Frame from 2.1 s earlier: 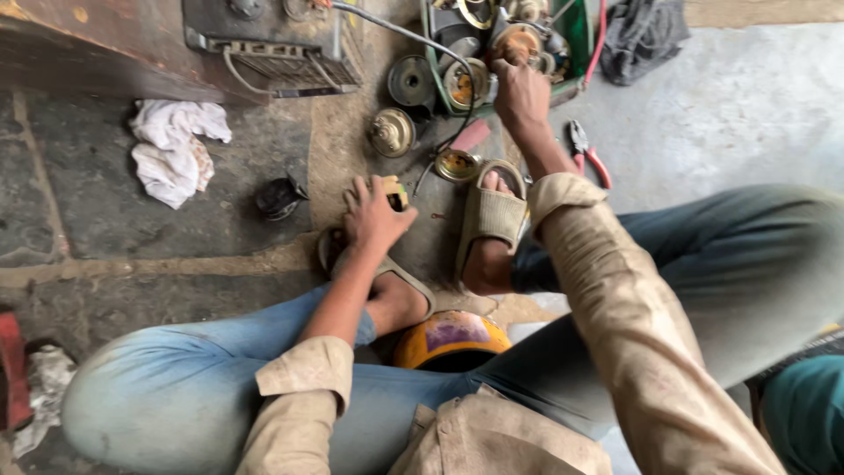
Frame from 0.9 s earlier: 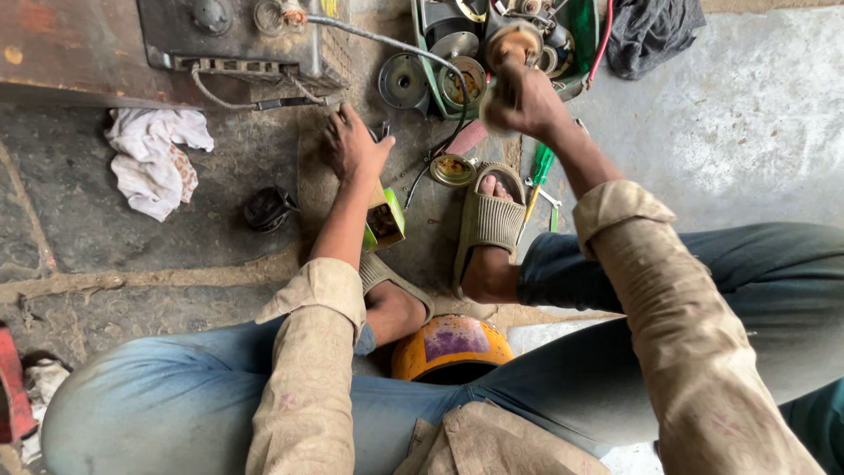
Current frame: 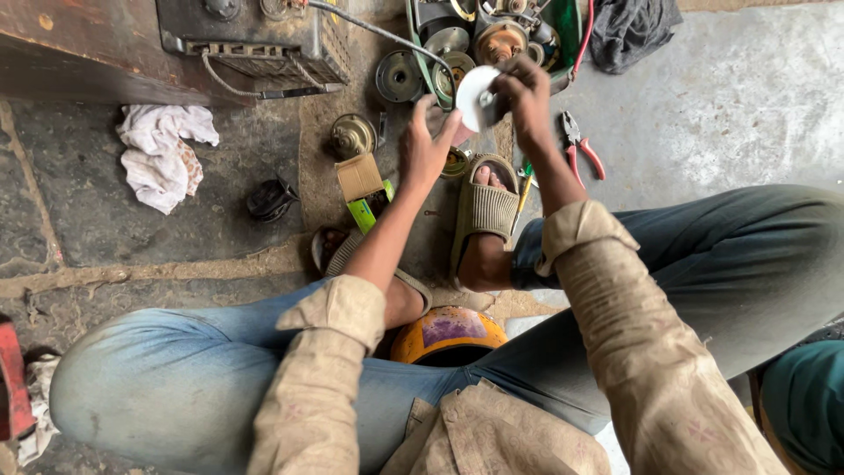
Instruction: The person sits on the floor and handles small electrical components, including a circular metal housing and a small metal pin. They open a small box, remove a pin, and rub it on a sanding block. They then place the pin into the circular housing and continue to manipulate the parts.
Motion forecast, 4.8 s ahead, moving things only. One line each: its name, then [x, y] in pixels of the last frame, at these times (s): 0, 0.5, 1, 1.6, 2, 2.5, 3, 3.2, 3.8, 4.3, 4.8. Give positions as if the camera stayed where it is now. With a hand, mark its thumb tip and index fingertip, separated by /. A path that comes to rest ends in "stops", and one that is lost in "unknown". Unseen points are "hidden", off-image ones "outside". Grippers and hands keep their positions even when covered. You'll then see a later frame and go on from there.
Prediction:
silver metal disc: [480, 98] [398, 123] [421, 132] [491, 130] [499, 130] [501, 140] [495, 153] [491, 162] [555, 124] [560, 129] [562, 129]
round brass housing with coil: [451, 73] [451, 73] [493, 109] hidden hidden hidden hidden hidden [534, 132] [541, 135] [543, 135]
round brass housing with coil: [452, 161] [452, 161] [452, 161] [452, 161] [452, 161] [452, 161] [450, 158] [449, 157] [447, 153] [437, 119] [452, 107]
black plastic horn cover: [400, 77] [400, 77] [400, 77] [400, 77] [395, 68] [391, 127] [438, 147] [450, 158] [508, 118] stops
left hand: [455, 105]/[436, 92] [386, 114]/[378, 113] [410, 122]/[407, 120] [424, 102]/[420, 102] [394, 58]/[409, 75] [404, 120]/[421, 118] [431, 142]/[455, 155] [432, 152]/[455, 159] [442, 140]/[446, 120] [431, 120]/[434, 118] [451, 115]/[444, 107]
right hand: [494, 70]/[488, 64] [445, 45]/[462, 51] [501, 88]/[502, 70] [496, 106]/[495, 96] [506, 110]/[496, 99] [508, 118]/[496, 113] [504, 137]/[486, 131] [491, 142]/[472, 143] [567, 110]/[556, 102] [575, 119]/[564, 108] [579, 118]/[569, 106]

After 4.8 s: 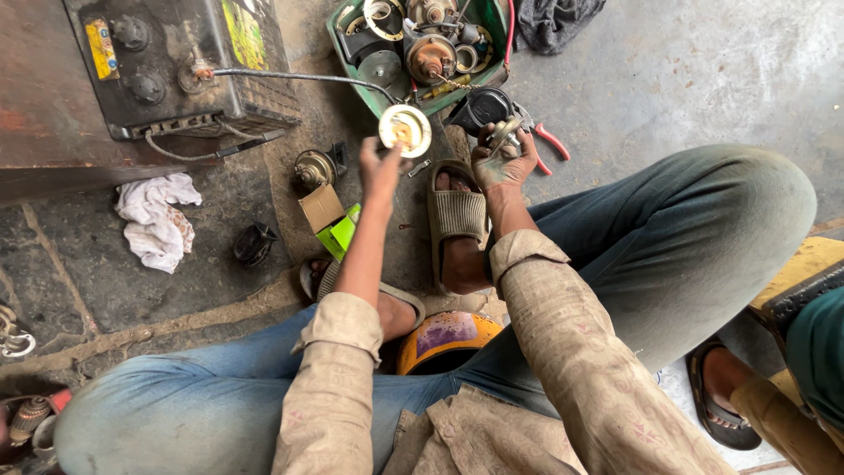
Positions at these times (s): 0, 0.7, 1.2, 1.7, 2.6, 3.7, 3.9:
silver metal disc: [505, 135] [508, 135] [470, 136] [451, 150] hidden [479, 149] [479, 149]
round brass housing with coil: [496, 140] [498, 139] [464, 146] [431, 154] [409, 167] [423, 160] [421, 158]
round brass housing with coil: [405, 131] [389, 17] hidden hidden hidden hidden hidden
left hand: [401, 141]/[395, 134] outside/[390, 2] [354, 170]/[343, 158] [352, 211]/[296, 197] [326, 248]/[291, 234] [376, 225]/[318, 233] [370, 218]/[310, 236]
right hand: [524, 118]/[512, 108] [528, 121]/[514, 109] [479, 119]/[465, 119] [433, 129]/[445, 119] [422, 145]/[429, 130] [400, 156]/[416, 140] [352, 190]/[359, 183]

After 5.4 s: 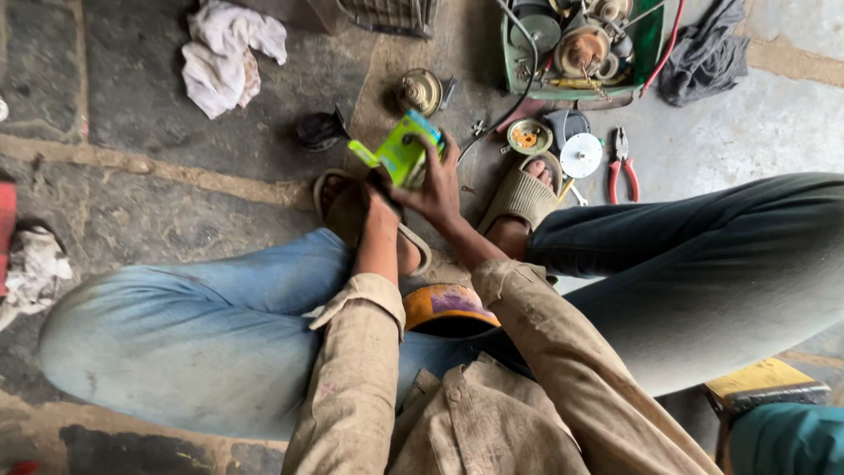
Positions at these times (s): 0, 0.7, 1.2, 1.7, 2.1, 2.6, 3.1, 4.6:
small green cardboard box: [406, 149] [426, 136] [432, 140] [429, 100] stops
handful of small metal parts: hidden [390, 173] [384, 165] [398, 159] [404, 168] [413, 167] [415, 173] [400, 153]
left hand: [372, 142]/[385, 139] [363, 146]/[380, 137] [361, 142]/[378, 135] [394, 142]/[394, 129] [396, 144]/[395, 143] [396, 141]/[410, 145] [406, 148]/[415, 142] [418, 170]/[412, 165]
right hand: [381, 184]/[414, 128] [402, 150]/[449, 109] [449, 121]/[451, 117] [472, 98]/[461, 103] [438, 144]/[434, 141] [408, 163]/[409, 145] [417, 159]/[415, 149] [474, 129]/[473, 135]

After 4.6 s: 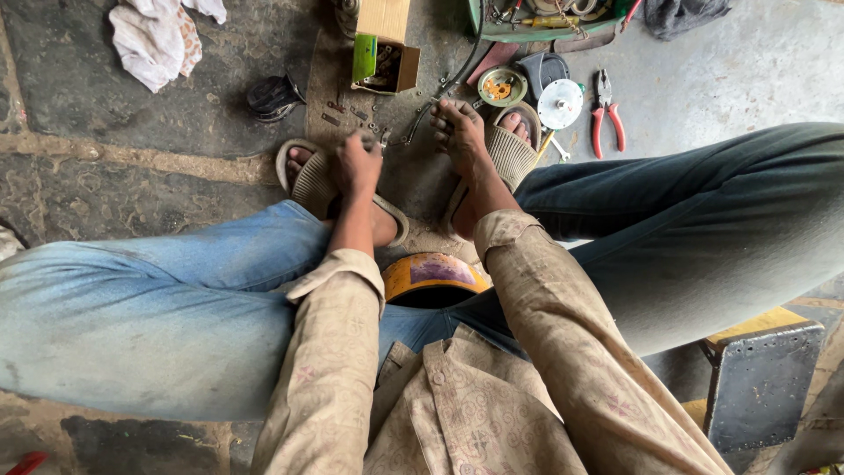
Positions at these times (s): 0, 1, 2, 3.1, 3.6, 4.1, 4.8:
small flat metal pin: [437, 106] [368, 104] [384, 61] [482, 80] [516, 52] [523, 25] [533, 12]
left hand: [384, 132]/[377, 127] [389, 137]/[375, 133] [388, 139]/[373, 128] [363, 88]/[354, 81] [499, 34]/[490, 42] [495, 54]/[476, 54] [496, 47]/[485, 42]
right hand: [436, 80]/[436, 87] [380, 92]/[365, 79] [402, 64]/[399, 53] [482, 70]/[484, 53] [523, 54]/[518, 40] [530, 30]/[520, 22] [538, 28]/[527, 24]

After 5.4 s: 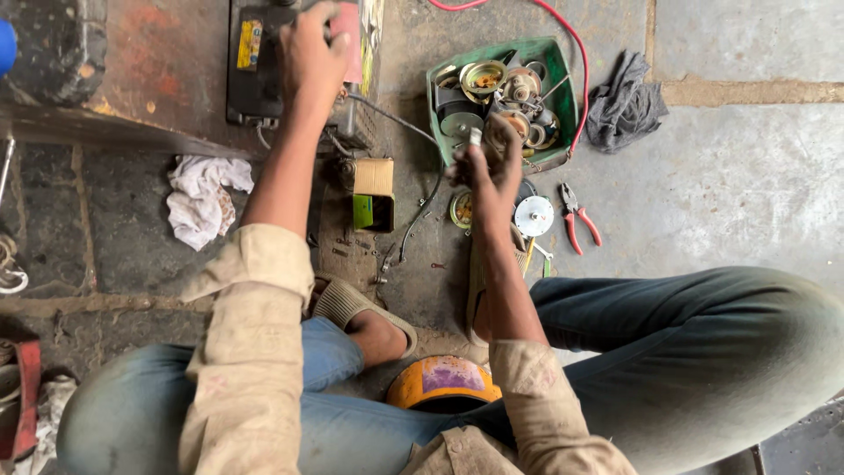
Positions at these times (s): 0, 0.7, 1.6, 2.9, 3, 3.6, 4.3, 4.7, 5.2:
reddish sandpaper piece: [346, 40] [347, 30] [340, 17] [343, 17] stops
small flat metal pin: [475, 136] [367, 40] [360, 53] [380, 39] [384, 48] [379, 34] [365, 26] [367, 40] [367, 48]
left hand: [348, 32]/[336, 6] [346, 45]/[347, 8] [347, 72]/[351, 13] [355, 75]/[358, 12] stops
right hand: [475, 145]/[477, 132] [380, 57]/[359, 45] [390, 71]/[358, 55] [415, 73]/[384, 56] [413, 64]/[384, 48] [410, 66]/[381, 53] [401, 60]/[378, 50] [396, 56]/[370, 48] [393, 67]/[362, 46]

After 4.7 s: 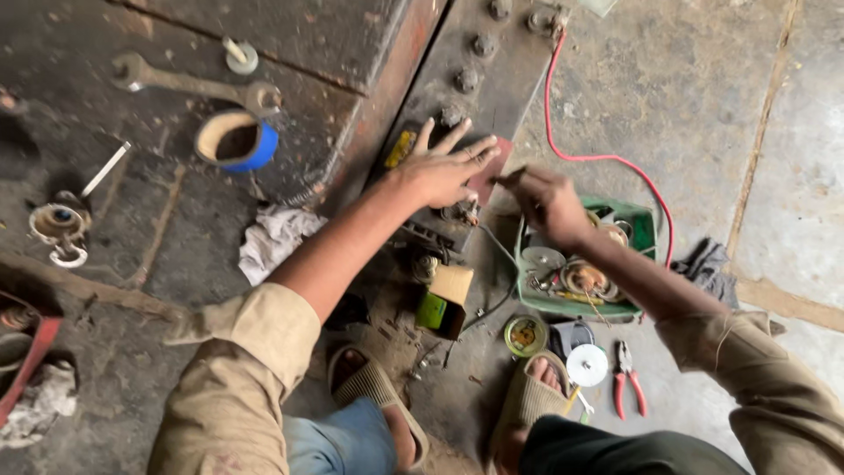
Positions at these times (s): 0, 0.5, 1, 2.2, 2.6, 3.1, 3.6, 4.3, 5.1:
small flat metal pin: [498, 181] [497, 189] [488, 191] [488, 196] [509, 163] [513, 162] [511, 183] [515, 176] [521, 172]
right hand: [519, 201]/[499, 189] [513, 210]/[495, 187] [520, 206]/[498, 183] [514, 215]/[491, 191] [523, 208]/[513, 195] [528, 204]/[517, 189] [521, 205]/[504, 194] [525, 185]/[527, 175] [523, 182]/[527, 170]

